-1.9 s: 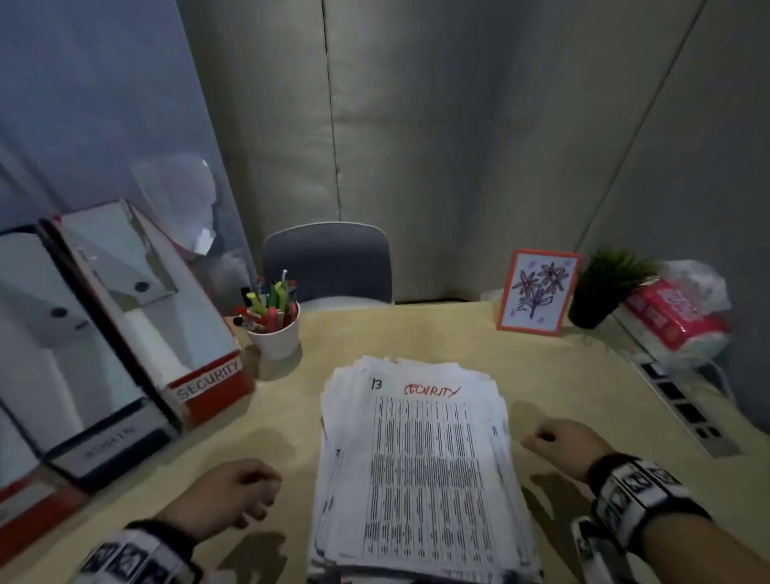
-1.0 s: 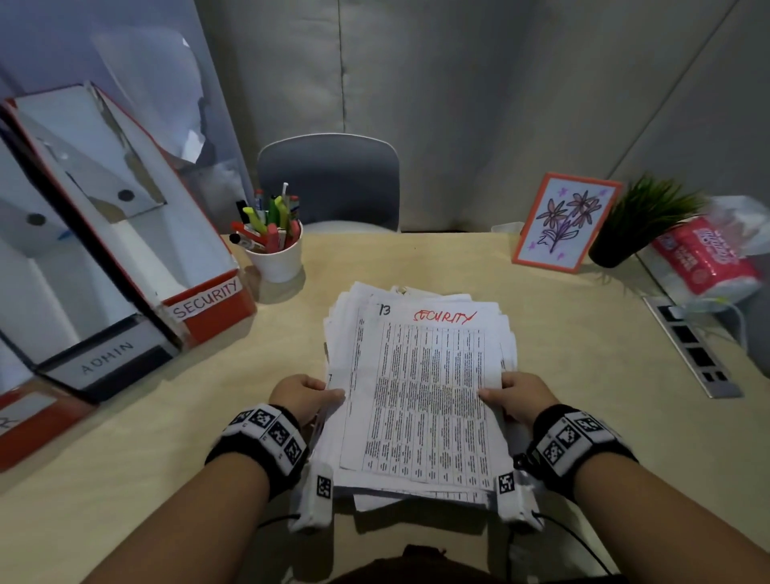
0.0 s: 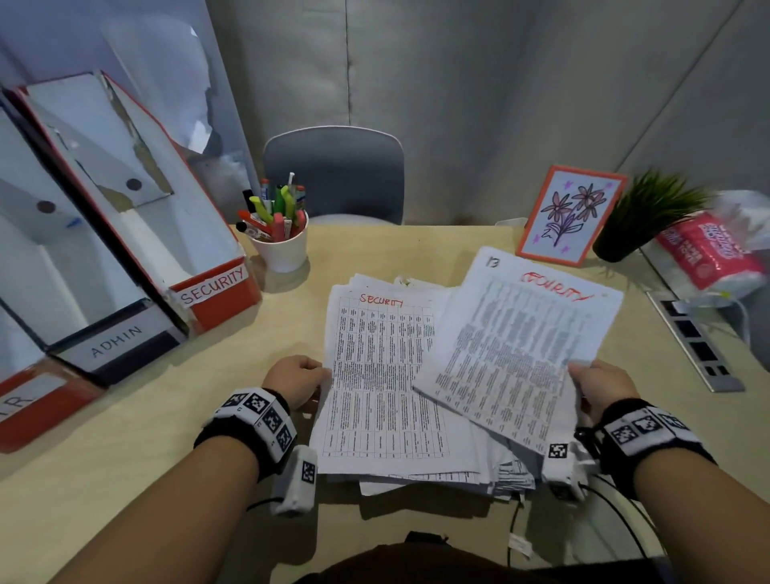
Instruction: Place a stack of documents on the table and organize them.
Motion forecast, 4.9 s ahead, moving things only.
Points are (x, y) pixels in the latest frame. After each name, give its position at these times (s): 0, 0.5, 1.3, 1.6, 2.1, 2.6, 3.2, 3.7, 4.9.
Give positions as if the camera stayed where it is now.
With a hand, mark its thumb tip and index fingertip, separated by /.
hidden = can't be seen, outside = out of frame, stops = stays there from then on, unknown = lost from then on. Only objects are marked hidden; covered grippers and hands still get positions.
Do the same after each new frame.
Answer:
papers marked 13 SECURITY: (520, 349) (450, 378) (424, 426) (421, 413) (426, 436) (428, 405) (430, 330) (421, 309) (220, 442)
left hand: (327, 375)/(325, 378) (334, 371)/(331, 365) (327, 400)/(355, 395) (334, 375)/(340, 373) (350, 381)/(360, 371) (340, 397)/(359, 387) (363, 318)/(366, 302) (351, 319)/(355, 297) (183, 392)/(174, 369)
right hand: (560, 371)/(561, 378) (503, 376)/(501, 378) (475, 391)/(478, 381) (483, 394)/(490, 392) (490, 400)/(490, 395) (485, 388)/(483, 375) (499, 336)/(512, 341) (481, 337)/(469, 316) (506, 374)/(510, 378)

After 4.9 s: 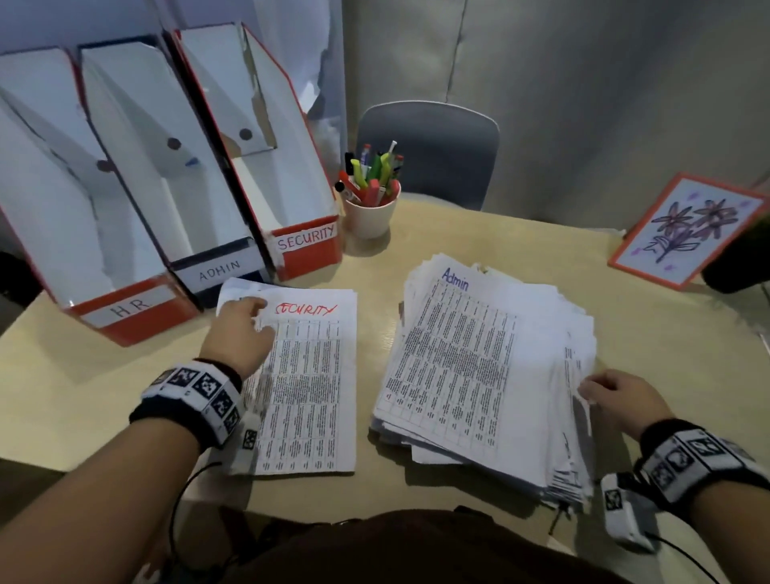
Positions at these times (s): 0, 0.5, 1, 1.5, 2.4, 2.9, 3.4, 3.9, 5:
papers marked 13 SECURITY: (292, 379) (269, 355) stops
papers marked Admin in blue: (463, 367) (474, 371) (532, 375) (523, 376) (477, 425) (481, 430) (476, 419) (471, 397) (479, 424)
left hand: (270, 327)/(264, 305) (418, 364)/(406, 352) (415, 347)/(396, 342) (407, 324)/(406, 337) (399, 367)/(427, 366) (422, 356)/(404, 333) (399, 348)/(407, 347) (422, 351)/(405, 363) (421, 367)/(438, 361)
right hand: (580, 385)/(583, 390) (533, 380)/(561, 392) (602, 390)/(595, 387) (590, 389)/(583, 384) (548, 388)/(535, 374) (557, 397)/(554, 393) (548, 390)/(542, 380) (546, 407)/(538, 388) (553, 388)/(548, 390)

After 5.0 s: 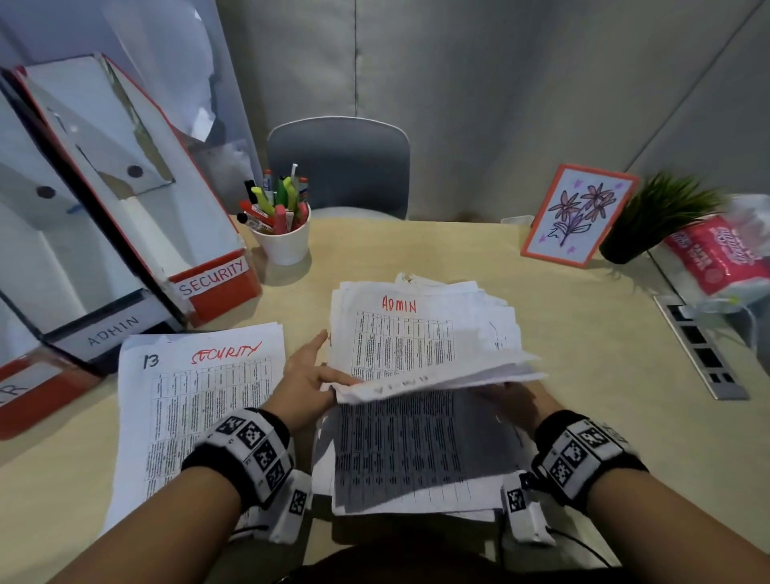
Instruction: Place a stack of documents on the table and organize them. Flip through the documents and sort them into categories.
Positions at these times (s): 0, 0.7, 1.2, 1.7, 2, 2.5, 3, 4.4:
papers marked Admin in blue: (415, 440) (418, 305) (438, 318) (615, 340) (584, 351) (563, 348) stops
papers marked ADMIN in large red letters: (403, 337) (403, 337) (403, 337) (403, 337) (403, 337) (403, 337) (403, 337) (451, 364)
left hand: (352, 392)/(364, 385) (352, 328)/(357, 310) (361, 343)/(368, 338) (314, 382)/(311, 374) (319, 385)/(317, 384) (331, 379)/(328, 372) (324, 371)/(313, 372) (305, 370)/(300, 377)
right hand: (482, 385)/(477, 389) (474, 349)/(468, 336) (509, 340)/(504, 342) (693, 361)/(682, 359) (655, 362)/(649, 364) (577, 343)/(583, 342) (454, 383)/(486, 378) (508, 369)/(502, 362)

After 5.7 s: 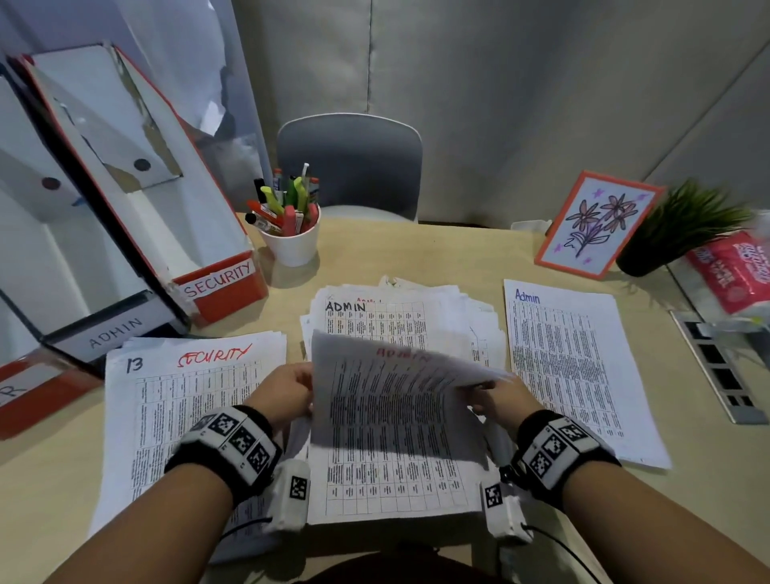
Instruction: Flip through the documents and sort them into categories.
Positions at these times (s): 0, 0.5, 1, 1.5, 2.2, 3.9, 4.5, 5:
papers marked ADMIN in large red letters: (397, 427) (398, 432) (395, 422) (401, 448) (400, 466) (447, 322) (621, 359) (568, 365)
left hand: (315, 400)/(339, 389) (306, 376)/(307, 360) (346, 393)/(334, 369) (311, 387)/(315, 367) (321, 396)/(333, 395) (350, 336)/(356, 322) unknown
right hand: (467, 398)/(462, 396) (463, 399)/(465, 399) (461, 405)/(454, 391) (468, 407)/(458, 401) (466, 400)/(462, 395) (508, 340)/(493, 330) (681, 392)/(686, 394) (626, 379)/(638, 365)

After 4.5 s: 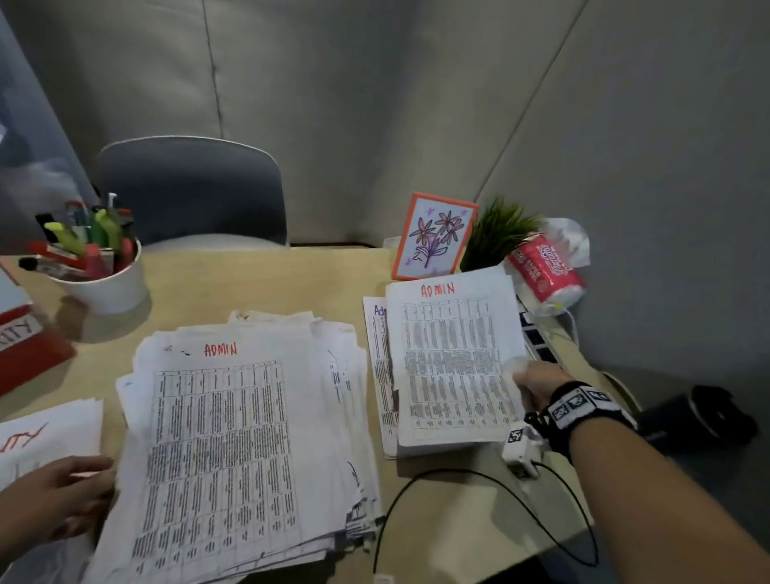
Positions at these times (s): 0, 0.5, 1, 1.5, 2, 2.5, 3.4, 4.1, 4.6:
papers marked ADMIN in large red letters: (455, 359) (416, 373) (355, 385) stops
papers marked ADMIN in small red letters: (223, 455) (223, 455) (223, 455) (225, 453) (315, 406) (263, 433) (207, 483) (212, 504) (200, 488)
right hand: (511, 376)/(512, 377) (472, 373)/(481, 358) (314, 417)/(331, 429) (307, 427)/(323, 425) (387, 397)/(383, 401) (348, 412)/(337, 413) (307, 426)/(297, 397) (319, 429)/(315, 422) (301, 458)/(323, 446)

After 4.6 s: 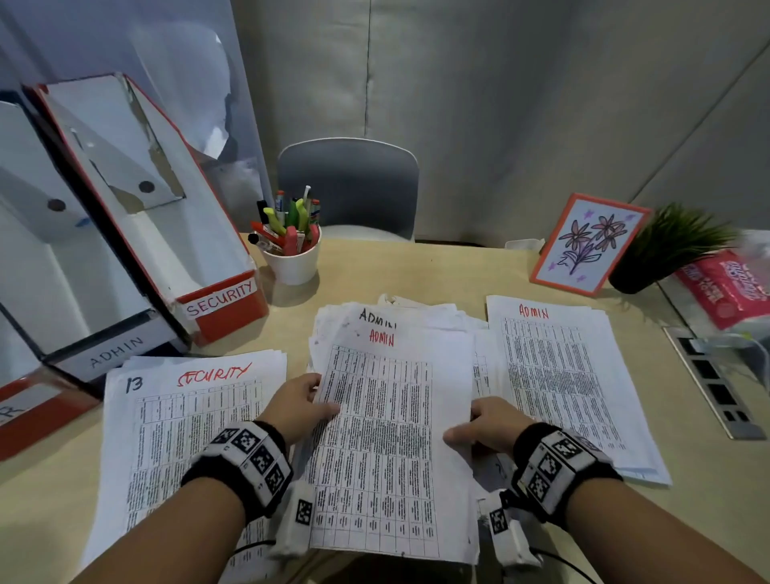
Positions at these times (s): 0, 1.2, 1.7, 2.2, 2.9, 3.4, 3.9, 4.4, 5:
papers marked ADMIN in small red letters: (391, 440) (413, 339) (608, 364) (574, 374) (569, 364) stops
sheet marked with black A and red ADMIN: (392, 417) (392, 417) (392, 417) (392, 417) (392, 417) (395, 422) (455, 389) (442, 410) (391, 448)
sheet marked ADMIN in black: hidden hidden hidden hidden hidden (332, 344) (332, 344) (338, 403) (388, 363)
left hand: (340, 406)/(336, 387) (334, 349)/(341, 329) (292, 403)/(291, 401) (271, 425)/(260, 416) (312, 399)/(309, 393) (318, 389)/(306, 387) (328, 391)/(309, 370) (316, 367)/(316, 378) (318, 401)/(331, 393)
right hand: (444, 439)/(463, 433) (474, 361)/(482, 374) (672, 390)/(660, 399) (628, 396)/(628, 386) (465, 394)/(481, 414) (458, 417)/(471, 412) (541, 383)/(523, 379) (524, 396)/(509, 388) (463, 412)/(455, 403)

